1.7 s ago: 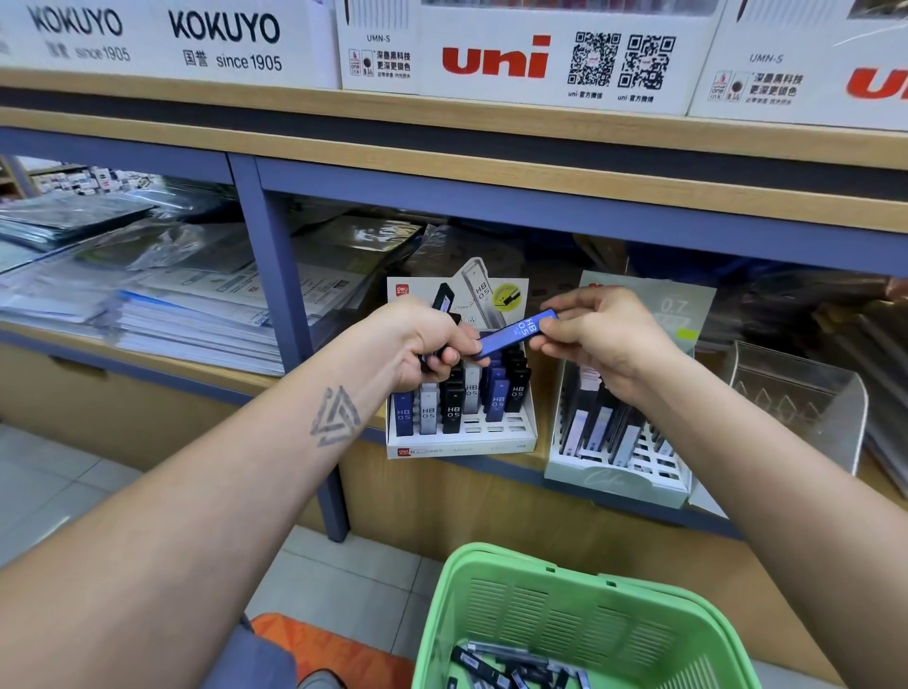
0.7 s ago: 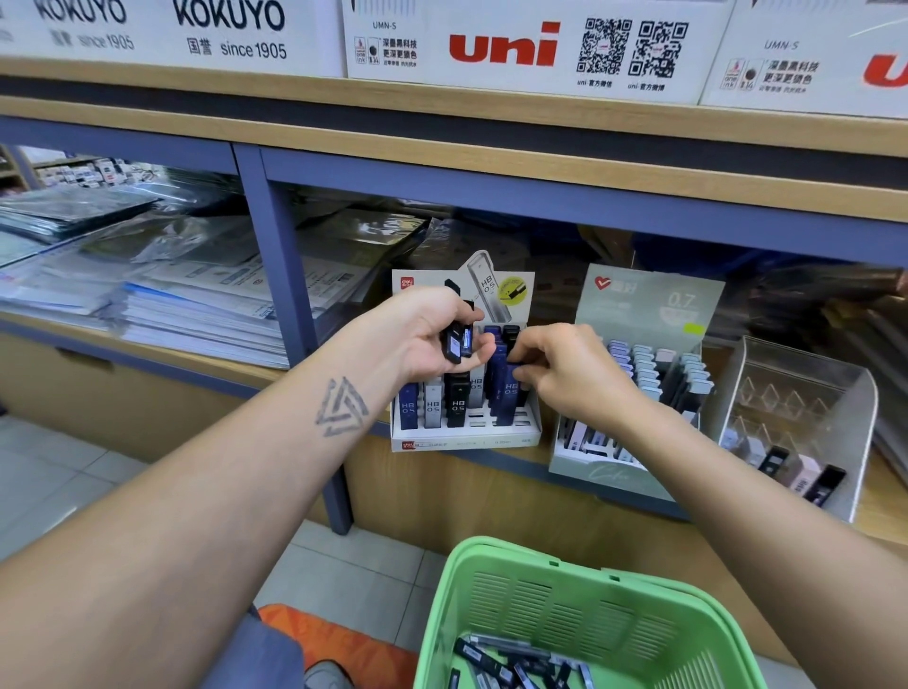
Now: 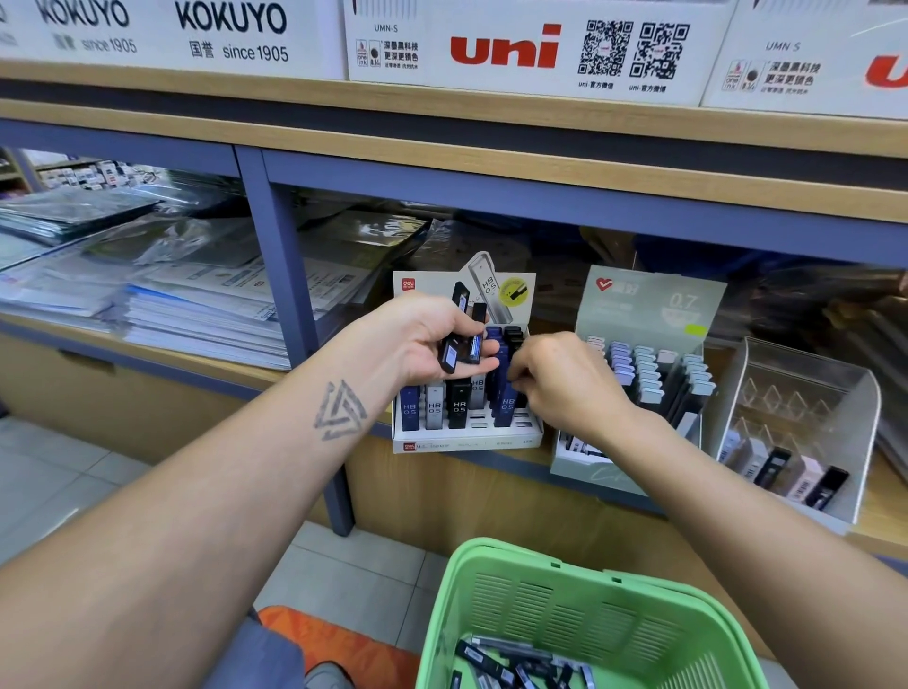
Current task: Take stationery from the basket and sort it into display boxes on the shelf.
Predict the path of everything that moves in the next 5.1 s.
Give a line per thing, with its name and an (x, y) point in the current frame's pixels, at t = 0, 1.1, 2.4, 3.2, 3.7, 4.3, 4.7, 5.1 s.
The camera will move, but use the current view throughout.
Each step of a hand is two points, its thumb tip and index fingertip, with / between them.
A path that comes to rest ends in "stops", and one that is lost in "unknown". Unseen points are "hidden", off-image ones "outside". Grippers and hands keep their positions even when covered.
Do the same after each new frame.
black HB 0.5 lead case: (453, 332) (648, 379) (699, 427) (650, 374) (597, 380) (521, 381) (521, 389) (518, 393)
dark MONO lead case: (474, 341) (803, 420) hidden hidden hidden hidden hidden hidden
left hand: (476, 341)/(485, 333) (735, 381)/(730, 388) (779, 431)/(795, 446) (706, 350)/(697, 333) (560, 321)/(567, 310) (488, 354)/(501, 350) (475, 371)/(500, 375) (476, 369)/(492, 376)
right hand: (525, 374)/(506, 373) (827, 401)/(831, 391) (837, 437)/(825, 428) (717, 397)/(722, 357) (646, 361)/(653, 337) (536, 364)/(529, 352) (545, 373)/(537, 367) (545, 361)/(531, 361)

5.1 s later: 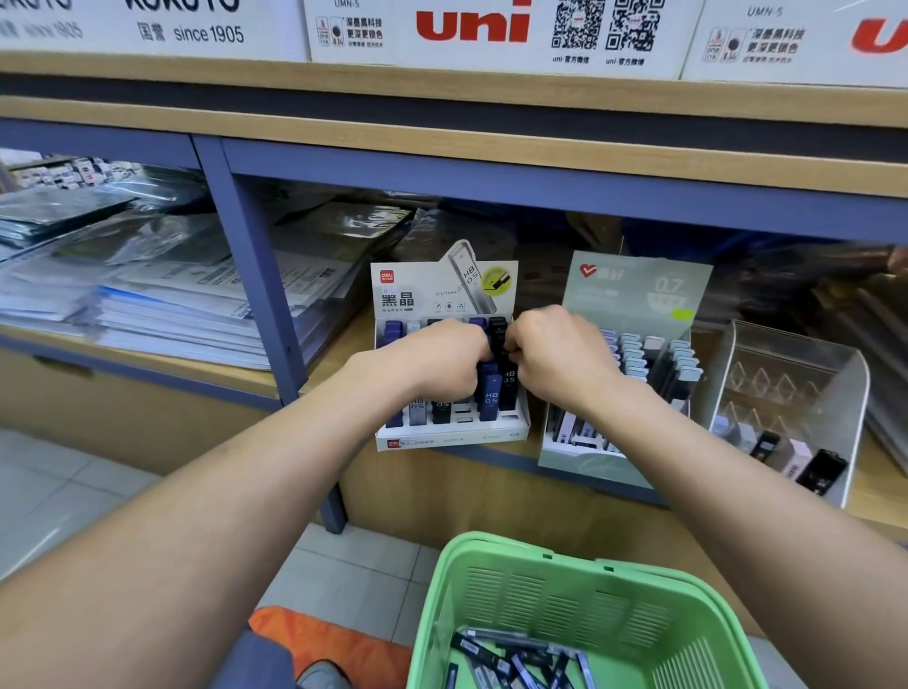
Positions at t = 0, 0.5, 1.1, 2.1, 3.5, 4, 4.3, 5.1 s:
black HB 0.5 lead case: (508, 384) (511, 384) hidden (494, 369) stops
bunch of pencil lead cases: hidden hidden hidden (534, 668) outside (541, 674) (539, 671) (534, 680)
left hand: (458, 362)/(476, 368) (460, 361)/(478, 368) (537, 407)/(545, 412) outside/(490, 631) outside/(514, 683) (522, 685)/(510, 675) (535, 684)/(520, 686) (563, 669)/(529, 687)
right hand: (529, 351)/(515, 352) (535, 354)/(520, 354) (592, 455)/(572, 457) outside/(594, 643) outside outside/(582, 688) outside outside

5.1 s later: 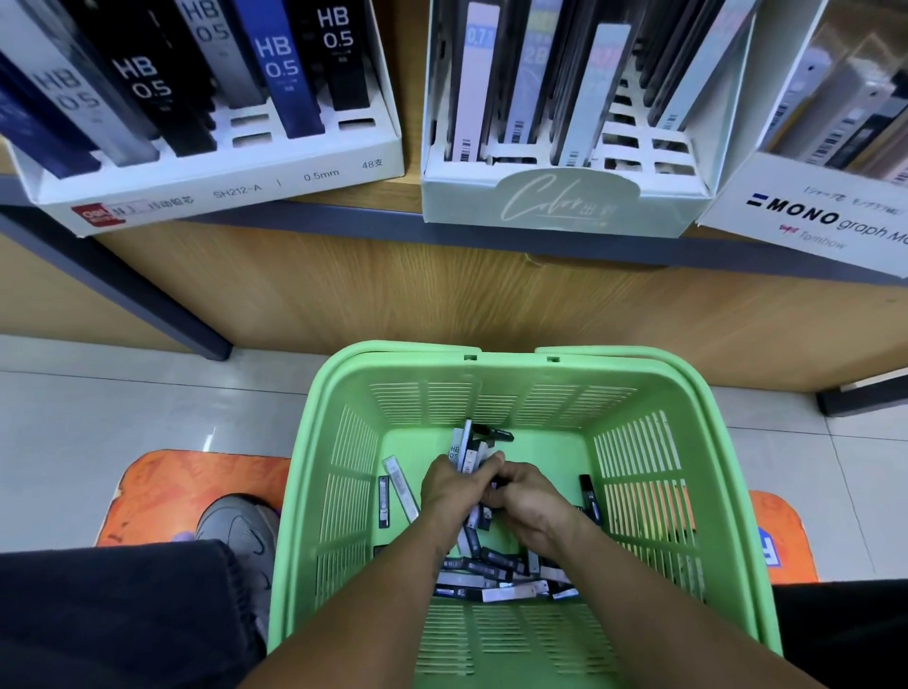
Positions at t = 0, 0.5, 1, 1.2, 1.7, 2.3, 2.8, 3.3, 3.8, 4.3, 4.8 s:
bunch of pencil lead cases: (470, 469) (465, 478) (462, 492) (464, 497) (454, 490) (448, 466) (440, 472) (452, 481) (458, 498) (472, 475) (543, 395)
dark MONO lead case: hidden hidden hidden hidden hidden hidden hidden hidden hidden (537, 444) (660, 368)
pink lead case: hidden hidden hidden hidden hidden hidden hidden (482, 514) (481, 517) (484, 522) (531, 475)
left hand: (501, 455)/(466, 473) (507, 484)/(466, 479) (492, 512)/(468, 492) (488, 522)/(471, 496) (485, 480)/(481, 482) (470, 487)/(450, 476) (456, 490)/(452, 491) (479, 490)/(453, 485) (493, 493)/(463, 485) (500, 492)/(484, 465) (596, 432)/(589, 381)
right hand: (482, 507)/(470, 486) (479, 515)/(482, 476) (517, 486)/(483, 442) (515, 488)/(474, 451) (474, 540)/(464, 432) (532, 484)/(524, 419) (501, 478)/(499, 451) (481, 496)/(484, 489) (493, 494)/(488, 483) (549, 487)/(516, 413) (662, 386)/(637, 307)

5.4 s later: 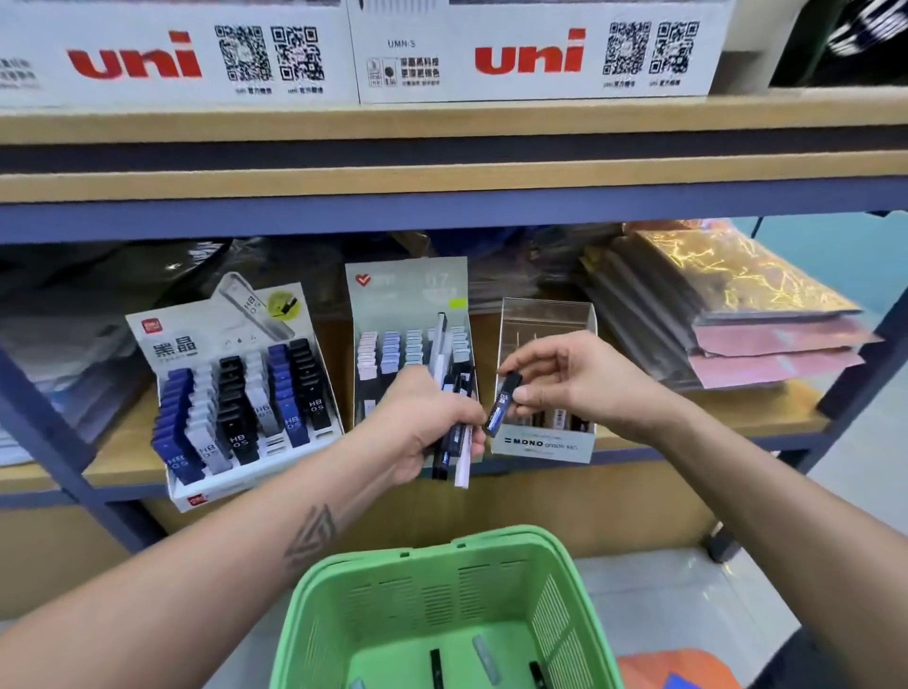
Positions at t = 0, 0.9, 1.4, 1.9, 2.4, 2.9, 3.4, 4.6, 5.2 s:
bunch of pencil lead cases: (453, 415) (496, 376) (509, 385) (510, 387) (492, 376) (479, 366) (477, 377) (483, 376) (492, 381)
dark MONO lead case: (502, 402) (575, 375) (587, 410) stops
pink lead case: (464, 456) (508, 421) (521, 429) (525, 431) (521, 406) (532, 396) (536, 384) (560, 385) (568, 404)
left hand: (477, 425)/(469, 413) (520, 398)/(506, 380) (528, 402)/(520, 380) (536, 404)/(526, 382) (523, 380)/(518, 375) (496, 376)/(493, 371) (501, 386)/(494, 379) (514, 385)/(513, 387) (518, 397)/(516, 397)
right hand: (520, 396)/(503, 371) (587, 362)/(585, 351) (595, 399)/(583, 399) (601, 380)/(589, 385) (517, 425)/(522, 375) (551, 412)/(535, 400) (553, 398)/(547, 378) (560, 368)/(556, 352) (566, 389)/(570, 383)

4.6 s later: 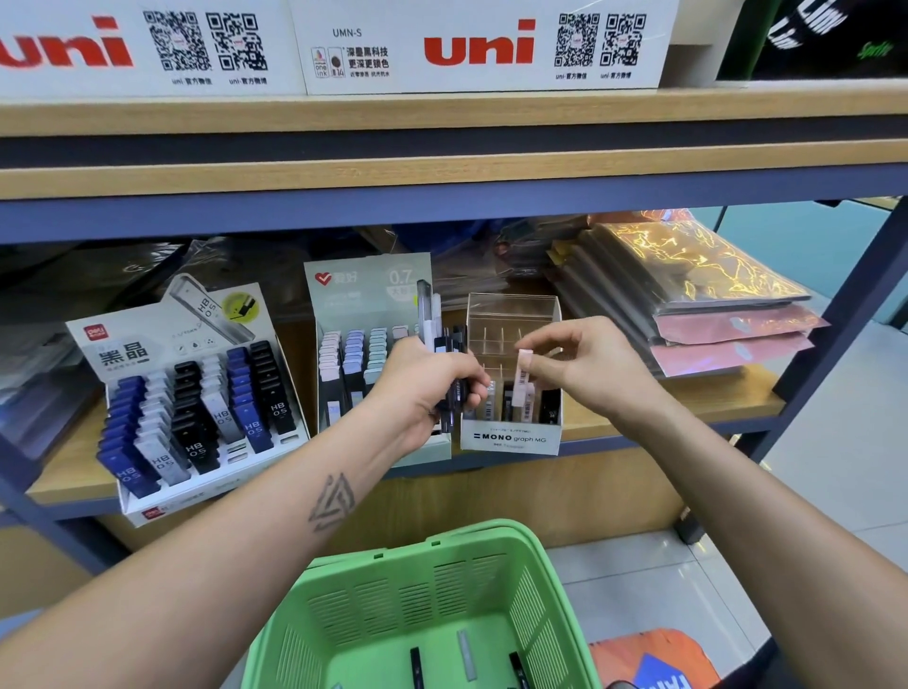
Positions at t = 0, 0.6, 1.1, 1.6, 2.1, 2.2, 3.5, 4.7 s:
bunch of pencil lead cases: (445, 372) (456, 378) (462, 383) (467, 393) (449, 394) (445, 395) (439, 382) (456, 391)
pink lead case: (521, 379) (532, 397) (527, 404) stops
dark MONO lead case: hidden hidden hidden (485, 376) (492, 368) (494, 366) (514, 346) (549, 401)
left hand: (478, 381)/(476, 383) (482, 393)/(480, 392) (486, 403)/(488, 396) (499, 408)/(501, 398) (485, 410)/(491, 404) (480, 404)/(485, 400) (474, 384)/(475, 382) (491, 395)/(492, 393)
right hand: (522, 362)/(518, 346) (530, 382)/(534, 376) (537, 405)/(532, 395) (530, 371)/(518, 363) (506, 359)/(496, 348) (511, 360)/(501, 345) (537, 349)/(536, 329) (558, 395)/(548, 393)

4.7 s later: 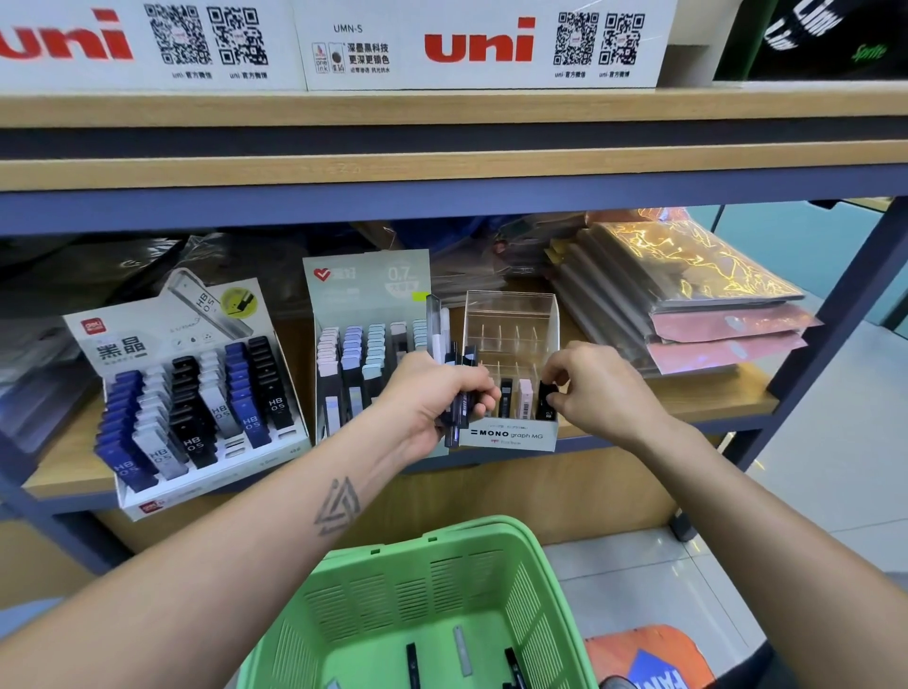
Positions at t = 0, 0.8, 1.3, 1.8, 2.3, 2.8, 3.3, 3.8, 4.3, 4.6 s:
bunch of pencil lead cases: (454, 386) (455, 397) (441, 390) (441, 387) (447, 380) (450, 366) (437, 372) (439, 375) (442, 376) (447, 385)
dark MONO lead case: hidden (492, 371) (497, 364) (500, 367) (506, 349) (519, 334) (515, 386) (505, 396) stops
left hand: (489, 391)/(489, 389) (497, 404)/(505, 402) (487, 393)/(484, 390) (479, 397)/(478, 384) (488, 376)/(487, 374) (498, 334)/(486, 350) (484, 341)/(472, 352) (489, 350)/(476, 360) (491, 354)/(479, 366) (495, 352)/(483, 373)
right hand: (555, 392)/(545, 390) (505, 363)/(497, 349) (515, 351)/(508, 341) (520, 367)/(508, 342) (522, 333)/(515, 316) (527, 310)/(528, 298) (513, 367)/(511, 362) (506, 374)/(502, 369) (502, 376)/(499, 374) (499, 364)/(494, 362)

